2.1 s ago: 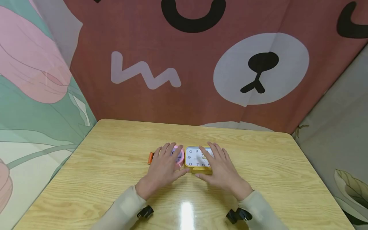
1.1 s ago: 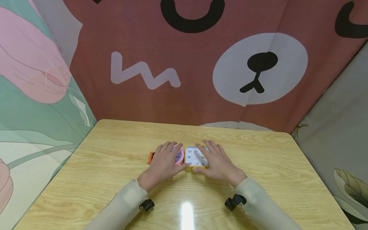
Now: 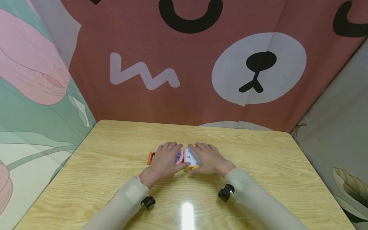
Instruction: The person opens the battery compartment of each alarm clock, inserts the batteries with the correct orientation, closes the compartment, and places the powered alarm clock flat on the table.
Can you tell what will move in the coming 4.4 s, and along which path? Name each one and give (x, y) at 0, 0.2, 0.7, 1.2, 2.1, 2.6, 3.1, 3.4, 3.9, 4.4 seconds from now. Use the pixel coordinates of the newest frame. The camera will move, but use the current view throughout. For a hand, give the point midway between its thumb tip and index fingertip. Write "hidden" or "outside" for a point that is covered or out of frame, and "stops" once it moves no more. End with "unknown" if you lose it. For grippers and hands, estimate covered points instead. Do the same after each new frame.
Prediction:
yellow rectangular alarm clock: (201, 158) (201, 158) (202, 158) (204, 156) (207, 154) (208, 154) (210, 153) (212, 153) stops
right hand: (190, 159) (190, 158) (192, 155) (195, 151) (203, 147) (204, 146) (208, 145) (211, 144) (215, 144) (219, 145)

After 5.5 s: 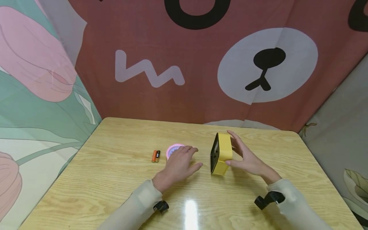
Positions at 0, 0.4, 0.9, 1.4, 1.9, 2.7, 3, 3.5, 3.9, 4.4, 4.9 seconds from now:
left hand: (202, 157) (204, 157) (205, 157) (206, 158) (205, 157) (199, 155) (197, 155) stops
right hand: (228, 145) (228, 142) (218, 145) (218, 146) (219, 146) (225, 146) (228, 146) (231, 147) (233, 149) (234, 151) (232, 155)

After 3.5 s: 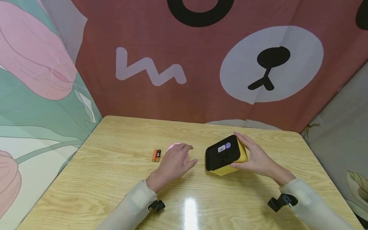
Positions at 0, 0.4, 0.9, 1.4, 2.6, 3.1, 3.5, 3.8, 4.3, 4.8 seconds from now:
yellow rectangular alarm clock: (225, 155) (226, 156) (223, 157) (220, 159) (217, 160) stops
black battery cover: (223, 157) (224, 158) (223, 158) (220, 161) (217, 162) stops
left hand: (197, 155) (195, 155) (194, 155) (195, 154) (200, 154) (204, 152) (203, 152) (204, 153) stops
right hand: (233, 148) (235, 149) (236, 151) (234, 155) (230, 159) (228, 159) (228, 159) (228, 157) (225, 154) (222, 156)

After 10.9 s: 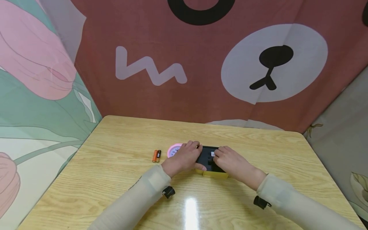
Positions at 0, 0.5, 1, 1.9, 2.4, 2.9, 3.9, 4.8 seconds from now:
black battery cover: (213, 160) (214, 158) (217, 157) (229, 153) (240, 154) (247, 155) (251, 162) (250, 166)
right hand: (221, 162) (222, 159) (225, 157) (239, 156) (250, 156) (257, 157) (261, 163) (260, 168)

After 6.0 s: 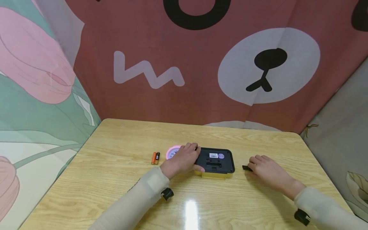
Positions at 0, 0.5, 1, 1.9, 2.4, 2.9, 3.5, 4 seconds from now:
left hand: (205, 159) (205, 159) (205, 159) (205, 159) (205, 159) (205, 159) (202, 156) (196, 151)
right hand: (251, 172) (242, 166) (233, 163) (227, 162) stops

